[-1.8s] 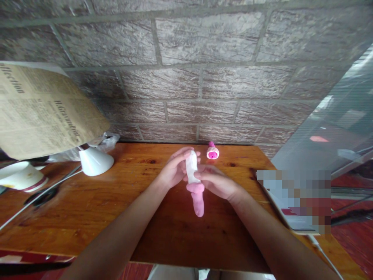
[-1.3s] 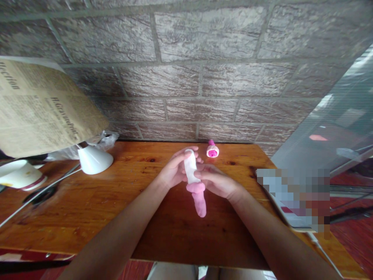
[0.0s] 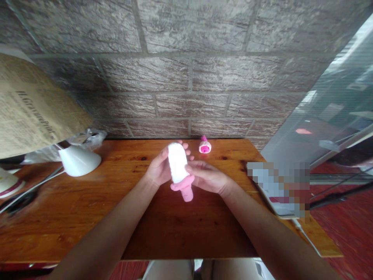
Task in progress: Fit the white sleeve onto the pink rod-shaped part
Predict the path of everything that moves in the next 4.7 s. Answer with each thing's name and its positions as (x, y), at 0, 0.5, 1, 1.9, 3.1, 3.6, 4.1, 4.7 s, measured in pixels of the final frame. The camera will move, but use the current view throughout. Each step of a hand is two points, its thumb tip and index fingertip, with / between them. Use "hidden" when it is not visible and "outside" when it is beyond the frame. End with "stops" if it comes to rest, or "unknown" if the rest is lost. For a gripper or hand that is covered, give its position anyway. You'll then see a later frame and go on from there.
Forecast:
pink handle with white sleeve: (181, 173) (180, 173) (177, 173) (178, 171) (182, 167) (183, 167) (183, 166) (187, 164)
left hand: (167, 149)/(178, 145) (167, 147)/(177, 146) (171, 143)/(179, 146) (171, 139)/(178, 141) (174, 138)/(177, 136) (175, 140)/(178, 135) (177, 143)/(182, 133) (183, 152)/(186, 134)
right hand: (188, 167)/(177, 170) (185, 168)/(178, 173) (182, 167)/(174, 172) (182, 165)/(175, 167) (184, 157)/(179, 161) (186, 156)/(180, 160) (186, 157)/(180, 159) (188, 154)/(184, 157)

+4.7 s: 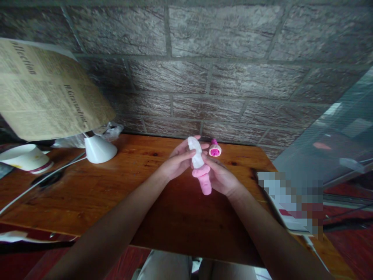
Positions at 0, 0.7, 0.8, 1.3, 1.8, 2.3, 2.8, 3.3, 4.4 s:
left hand: (197, 153)/(201, 136) (200, 150)/(195, 148) (200, 148)/(196, 148) (201, 150)/(197, 150) (198, 146)/(201, 148) (198, 146)/(202, 149) (197, 145)/(201, 148) (197, 145)/(200, 150) (201, 152)/(202, 148)
right hand: (202, 156)/(197, 158) (202, 156)/(200, 155) (201, 157)/(198, 154) (200, 157)/(198, 157) (203, 154)/(201, 153) (204, 154)/(202, 155) (202, 157)/(200, 155) (202, 156)/(201, 157) (209, 152)/(207, 153)

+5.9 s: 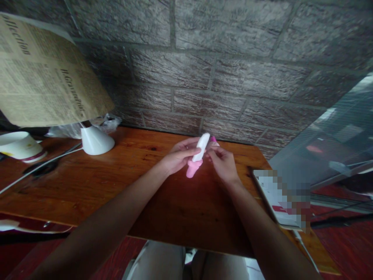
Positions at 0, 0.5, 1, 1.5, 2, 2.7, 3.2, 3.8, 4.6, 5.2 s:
pink handle with white sleeve: (198, 156) (197, 155) (196, 154) (195, 150) (194, 152) (193, 152) (192, 153) (191, 154) stops
left hand: (202, 152)/(204, 140) (203, 152)/(203, 137) (199, 148)/(197, 131) (194, 139)/(195, 132) (192, 137)/(194, 132) stops
right hand: (207, 148)/(205, 152) (206, 148)/(204, 150) (212, 143)/(197, 151) (190, 165)/(191, 147) (188, 165)/(190, 147) (187, 167)/(190, 150) (186, 168)/(189, 156) (186, 170)/(189, 157) (185, 171)/(187, 156) (184, 172)/(187, 162)

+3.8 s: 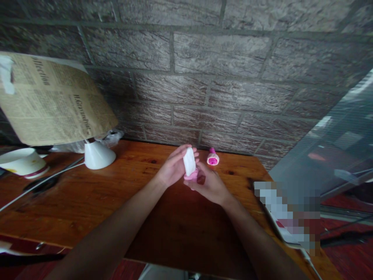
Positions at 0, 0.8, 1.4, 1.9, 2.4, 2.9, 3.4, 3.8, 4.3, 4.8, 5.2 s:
left hand: (188, 151)/(190, 146) (188, 151)/(191, 149) (188, 149)/(191, 147) (190, 150)/(190, 151) (189, 150)/(189, 151) (187, 152)/(191, 150) (190, 151)/(188, 151) (188, 150)/(188, 147) (185, 147)/(190, 146) stops
right hand: (185, 183)/(188, 170) (184, 184)/(187, 169) (183, 185)/(186, 174) (183, 185)/(187, 176) (182, 186)/(186, 178) (183, 187)/(187, 177) (183, 186)/(187, 178) (182, 187)/(187, 179) (183, 183)/(186, 176) stops

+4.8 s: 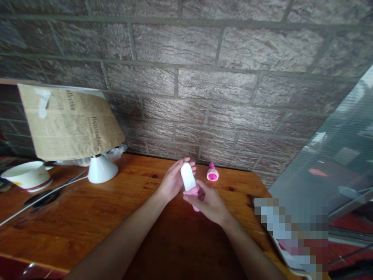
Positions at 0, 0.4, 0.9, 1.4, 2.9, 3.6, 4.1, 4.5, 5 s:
right hand: (184, 198)/(188, 193) (184, 197)/(187, 192) (187, 194)/(192, 190) (189, 192)/(192, 193) (194, 186)/(186, 188) stops

